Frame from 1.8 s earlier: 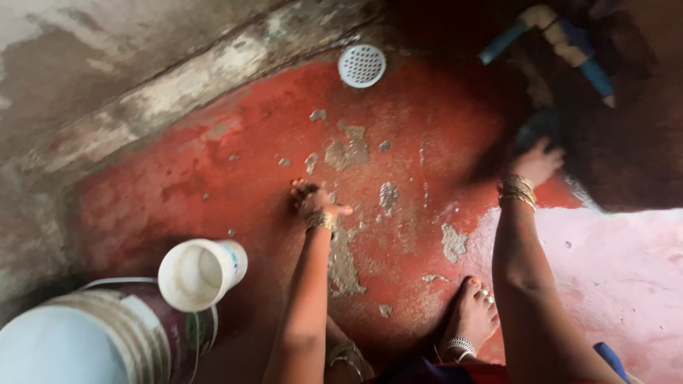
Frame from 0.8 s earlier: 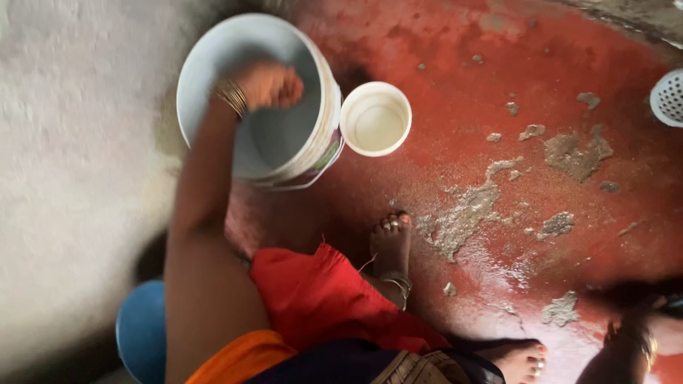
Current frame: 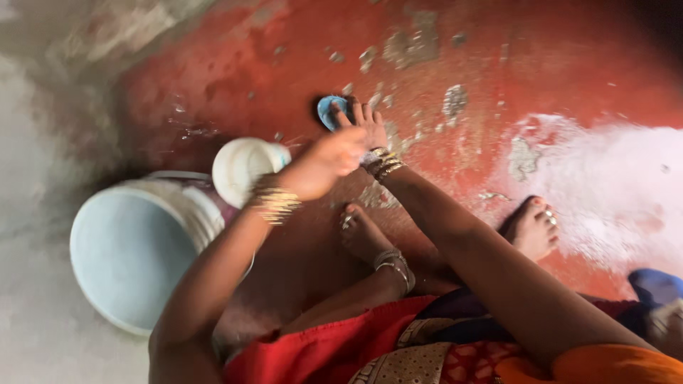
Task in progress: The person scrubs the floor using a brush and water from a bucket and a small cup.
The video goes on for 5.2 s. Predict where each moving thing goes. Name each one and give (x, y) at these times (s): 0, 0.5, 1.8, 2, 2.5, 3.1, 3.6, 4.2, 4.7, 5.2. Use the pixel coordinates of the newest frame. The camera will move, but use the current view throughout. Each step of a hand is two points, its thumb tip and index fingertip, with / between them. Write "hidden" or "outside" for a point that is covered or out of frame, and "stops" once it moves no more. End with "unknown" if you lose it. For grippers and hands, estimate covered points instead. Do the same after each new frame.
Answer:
blue oval scrub brush: (335, 113) (582, 60) (377, 105) (359, 97) outside (395, 110) outside (486, 113) (467, 50) (338, 177)
small white plastic cup: (250, 172) (250, 172) (250, 172) (250, 172) (250, 172) (250, 172) (250, 172) (250, 172) (244, 170) (322, 236)
left hand: (357, 157)/(369, 138) (280, 155)/(272, 159) (281, 183)/(259, 126) (274, 194)/(247, 125) (277, 185)/(243, 116) (276, 187)/(240, 121) (275, 186)/(242, 120) (278, 188)/(243, 124) (252, 200)/(255, 164) (341, 233)/(342, 230)
right hand: (343, 131)/(335, 102) (543, 83)/(592, 60) (378, 115)/(389, 99) (361, 127)/(356, 84) (619, 23)/(674, 5) (388, 136)/(400, 93) outside (478, 141)/(497, 98) (445, 77)/(482, 32) (352, 191)/(336, 165)

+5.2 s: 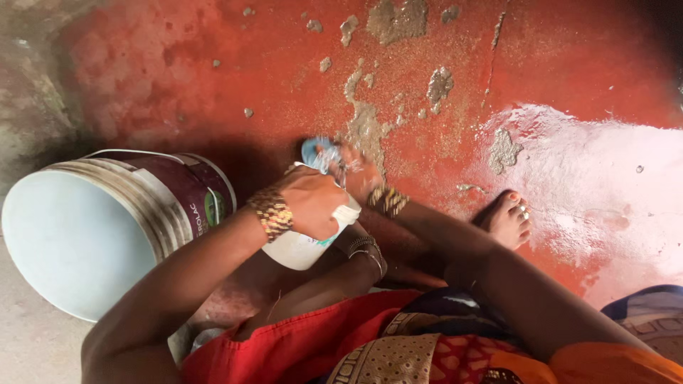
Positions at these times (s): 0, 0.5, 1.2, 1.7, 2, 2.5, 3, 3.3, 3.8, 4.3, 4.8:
blue oval scrub brush: (321, 156) (377, 100) (496, 74) (395, 127) (527, 27) (349, 76) (338, 41) outside (321, 28) (346, 95) (348, 70)
small white plastic cup: (304, 222) (298, 215) (290, 170) (216, 105) (223, 112) (223, 96) stops
left hand: (325, 222)/(326, 218) (319, 223)/(315, 214) (321, 174)/(315, 170) (240, 129)/(235, 129) (254, 147)/(229, 147) (356, 112)/(339, 62) (340, 73)/(349, 26) (306, 13)/outside (313, 60)/(337, 24) (332, 121)/(364, 97) (336, 98)/(364, 67)
right hand: (337, 171)/(321, 142) (376, 133)/(380, 87) (473, 99)/(504, 54) (406, 161)/(417, 141) (495, 61)/(545, 15) (429, 62)/(452, 21) (501, 70)/(534, 46) (497, 69)/(528, 48) (489, 79)/(518, 55) (487, 82)/(518, 59) (483, 87)/(513, 63)

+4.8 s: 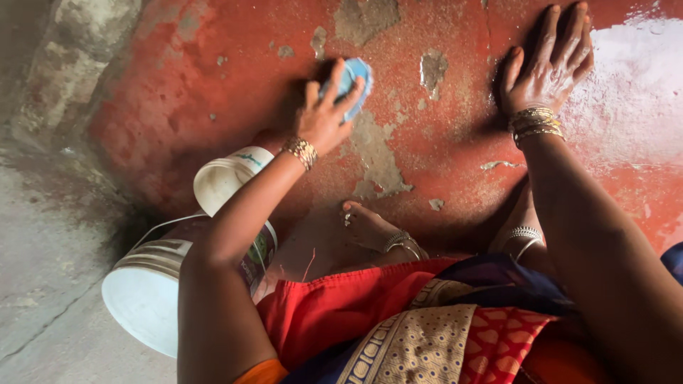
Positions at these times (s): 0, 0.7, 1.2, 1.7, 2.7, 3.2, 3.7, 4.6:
blue oval scrub brush: (348, 90) (343, 54) (356, 40) (397, 159) (389, 76) (404, 118) (403, 122) (383, 151)
left hand: (345, 121)/(363, 83) (335, 83)/(363, 49) (341, 84)/(364, 47) (382, 167)/(416, 165) (376, 108)/(407, 79) (383, 141)/(418, 122) (382, 143)/(418, 124) (364, 167)/(394, 155)
right hand: (519, 56)/(559, 11) (516, 57)/(558, 10) (517, 60)/(557, 16) (514, 61)/(554, 18) (514, 61)/(557, 18) (516, 65)/(559, 19) (517, 65)/(554, 28) (516, 68)/(555, 27)

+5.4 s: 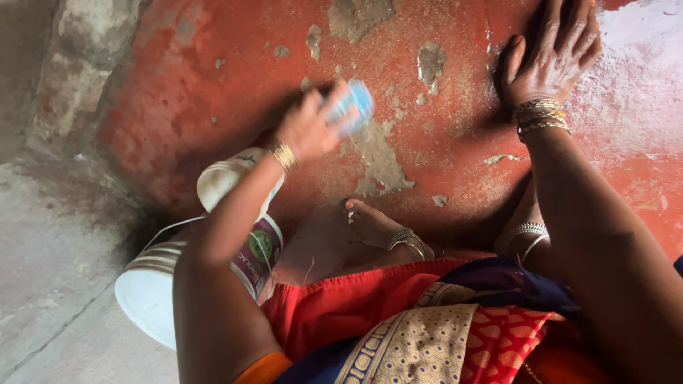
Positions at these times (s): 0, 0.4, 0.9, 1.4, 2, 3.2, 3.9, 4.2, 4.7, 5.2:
blue oval scrub brush: (347, 109) (301, 75) (269, 33) (304, 99) (316, 119) (355, 126) (349, 102) (386, 176) (377, 137) (349, 87)
left hand: (332, 133)/(354, 111) (315, 105)/(307, 64) (292, 61)/(279, 15) (312, 125)/(311, 90) (327, 144)/(321, 103) (343, 152)/(370, 134) (339, 129)/(361, 105) (367, 191)/(399, 191) (359, 156)/(383, 143) (341, 121)/(365, 98)
right hand: (521, 46)/outside (520, 50)/outside (521, 51)/outside (518, 44)/outside (518, 44)/outside (519, 46)/(554, 17) (520, 51)/(546, 32) (520, 54)/(549, 33) (521, 56)/(554, 28) (519, 56)/(553, 27)

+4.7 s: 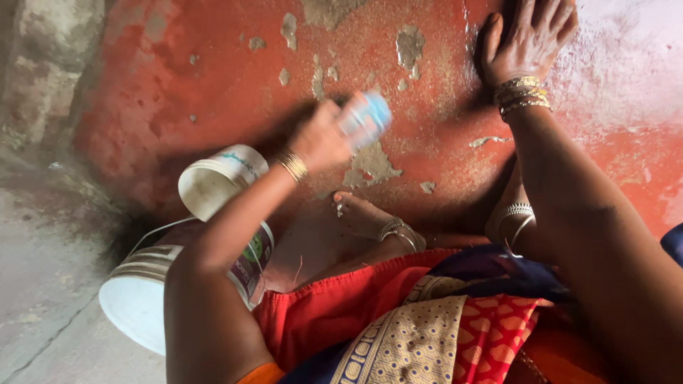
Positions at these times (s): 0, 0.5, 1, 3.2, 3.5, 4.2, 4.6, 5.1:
blue oval scrub brush: (363, 121) (330, 69) (382, 141) (420, 155) (391, 44) outside (426, 105) outside
left hand: (346, 141)/(369, 125) (325, 106)/(348, 80) (365, 159)/(392, 147) (402, 143)/(417, 146) (377, 79)/(408, 53) outside (410, 124)/(444, 106) (339, 13)/outside

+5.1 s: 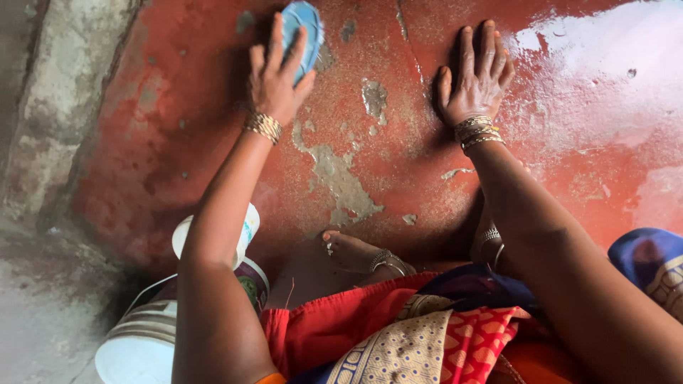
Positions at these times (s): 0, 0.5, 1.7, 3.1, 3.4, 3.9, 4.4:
blue oval scrub brush: (298, 39) (388, 112) (225, 46) (162, 69) (176, 70) (180, 72) (168, 76)
left hand: (310, 74)/(307, 33) (376, 137)/(399, 114) (254, 78)/(233, 37) (196, 91)/(166, 54) (206, 94)/(184, 53) (206, 93)/(180, 55) (199, 98)/(175, 61)
right hand: (445, 72)/(471, 27) (448, 72)/(474, 28) (442, 72)/(466, 31) (440, 70)/(464, 29) (439, 71)/(463, 30) (436, 69)/(460, 28) (434, 70)/(458, 29)

